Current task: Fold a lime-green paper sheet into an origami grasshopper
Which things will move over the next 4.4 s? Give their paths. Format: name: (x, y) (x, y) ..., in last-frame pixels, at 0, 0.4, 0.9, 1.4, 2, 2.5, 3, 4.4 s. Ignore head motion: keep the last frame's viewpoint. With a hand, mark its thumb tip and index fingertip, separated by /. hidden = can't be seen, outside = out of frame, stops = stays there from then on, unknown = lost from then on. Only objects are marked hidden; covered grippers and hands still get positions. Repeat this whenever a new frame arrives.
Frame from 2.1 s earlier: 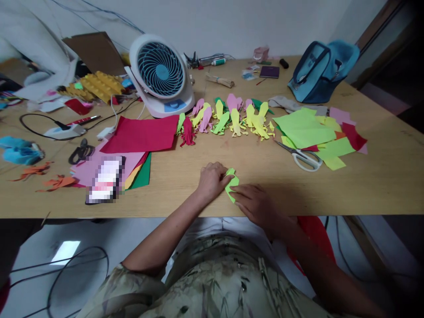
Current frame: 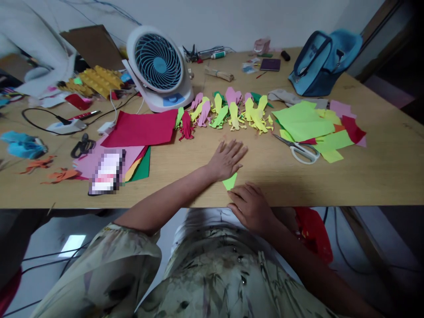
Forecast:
lime-green folded origami paper: (230, 182) (230, 180) (229, 180) (228, 186) (242, 143) (218, 141) (218, 138) (232, 141)
left hand: (243, 166)/(247, 150) (242, 165)/(245, 147) (236, 156)/(238, 137) (214, 141)/(212, 132) (216, 137)/(232, 146) (222, 141)/(220, 145) (222, 142)/(218, 148) (232, 156)/(231, 166)
right hand: (229, 204)/(226, 193) (226, 212)/(224, 191) (224, 213)/(224, 192) (232, 210)/(225, 203) (250, 151)/(254, 153) (217, 152)/(224, 157) (220, 151)/(222, 161) (229, 141)/(233, 147)

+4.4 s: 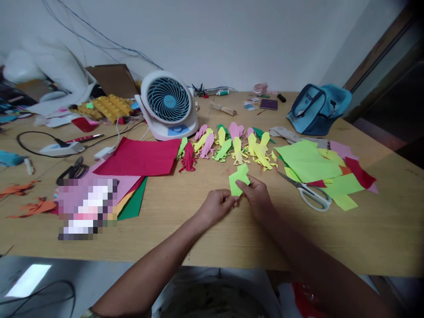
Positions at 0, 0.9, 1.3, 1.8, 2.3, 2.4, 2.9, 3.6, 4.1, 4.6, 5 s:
lime-green folded origami paper: (238, 180) (232, 191) (224, 189) (226, 207) (227, 215) stops
left hand: (238, 198)/(237, 209) (230, 184)/(231, 187) (227, 184)/(224, 189) (225, 205)/(231, 202) (225, 212)/(227, 211) (225, 212)/(227, 212) (225, 214)/(228, 215) (223, 225)/(229, 220) (228, 230)/(234, 220) (228, 225)/(234, 219) (226, 220)/(228, 221)
right hand: (235, 182)/(239, 186) (228, 191)/(230, 195) (228, 190)/(229, 190) (236, 205)/(233, 201) (236, 212)/(234, 211) (236, 211)/(235, 212) (239, 213)/(236, 215) (242, 223)/(234, 222) (250, 221)/(239, 220) (245, 219)/(238, 217) (241, 218)/(238, 221)

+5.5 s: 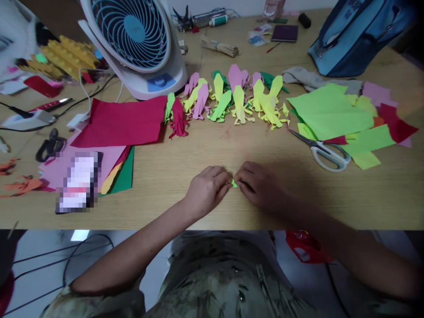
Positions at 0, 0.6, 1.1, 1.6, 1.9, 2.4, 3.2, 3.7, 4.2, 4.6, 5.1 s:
lime-green folded origami paper: (232, 183) (229, 183) (229, 184) (229, 184) (230, 184) (224, 179) (229, 179) (236, 181) (228, 165) (225, 179) (226, 180)
left hand: (230, 184)/(228, 185) (232, 182)/(231, 185) (232, 182)/(231, 184) (231, 182)/(231, 185) (225, 184)/(231, 184) (226, 198)/(235, 186) (228, 194)/(236, 184) (233, 183)/(231, 181) (222, 164)/(225, 165) (223, 165)/(224, 162) (229, 163)/(228, 163)
right hand: (238, 182)/(238, 186) (239, 181)/(238, 183) (242, 181)/(239, 185) (243, 185)/(236, 188) (242, 185)/(235, 189) (242, 190)/(234, 188) (249, 182)/(239, 179) (252, 181)/(241, 179) (226, 178)/(226, 169) (225, 175)/(223, 171) (227, 170)/(231, 160)

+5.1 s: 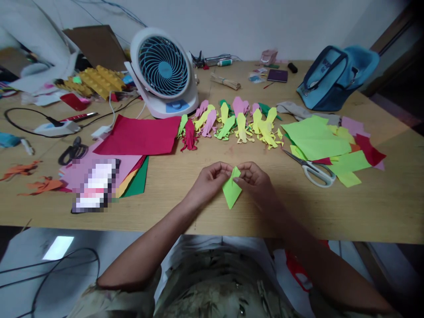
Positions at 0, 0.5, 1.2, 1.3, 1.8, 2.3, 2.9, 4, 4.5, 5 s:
lime-green folded origami paper: (232, 188) (233, 186) (236, 187) (235, 187) (235, 186) (232, 181) (231, 179) (229, 181) (225, 184) (223, 182)
left hand: (235, 173)/(233, 174) (236, 173)/(233, 173) (237, 176)/(231, 174) (237, 176)/(231, 176) (234, 172)/(231, 172) (235, 179)/(232, 175) (231, 173)/(232, 178) (230, 178)/(231, 178) (234, 184)/(233, 184) (231, 183)/(232, 184)
right hand: (233, 179)/(236, 171) (234, 179)/(238, 170) (235, 178)/(239, 170) (235, 178)/(238, 170) (234, 179)/(237, 170) (236, 178)/(241, 177) (239, 178)/(241, 179) (239, 181)/(240, 180) stops

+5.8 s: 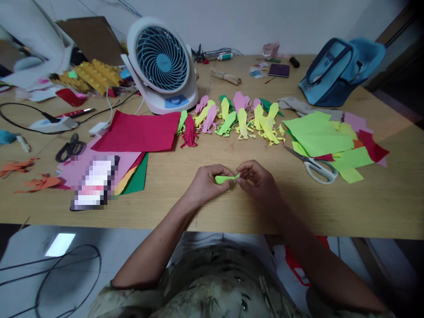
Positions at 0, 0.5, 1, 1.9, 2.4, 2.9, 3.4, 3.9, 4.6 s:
left hand: (232, 182)/(235, 180) (230, 183)/(234, 181) (234, 180)/(236, 180) (233, 181)/(234, 180) (233, 181)/(234, 180) (233, 182)/(234, 182) (235, 182)/(234, 182) (233, 176)/(233, 178) (236, 177)/(235, 170)

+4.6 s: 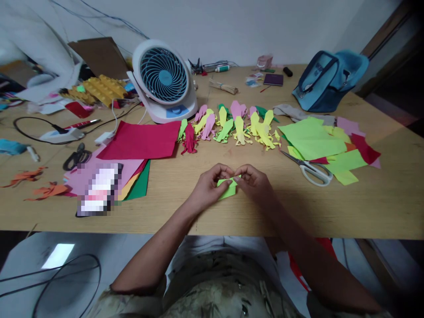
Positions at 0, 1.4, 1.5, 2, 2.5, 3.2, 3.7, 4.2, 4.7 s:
left hand: (233, 181)/(232, 175) (229, 178)/(228, 178) (230, 179)/(229, 178) (228, 180)/(233, 181) (225, 183)/(232, 180) (223, 183)/(231, 180) (226, 187)/(233, 183) (228, 189)/(236, 184) (229, 186)/(231, 185)
right hand: (233, 179)/(236, 176) (235, 180)/(236, 171) (237, 180)/(236, 173) (239, 181)/(234, 181) (236, 186)/(237, 187) (236, 184)/(235, 188) (236, 183)/(237, 185) stops

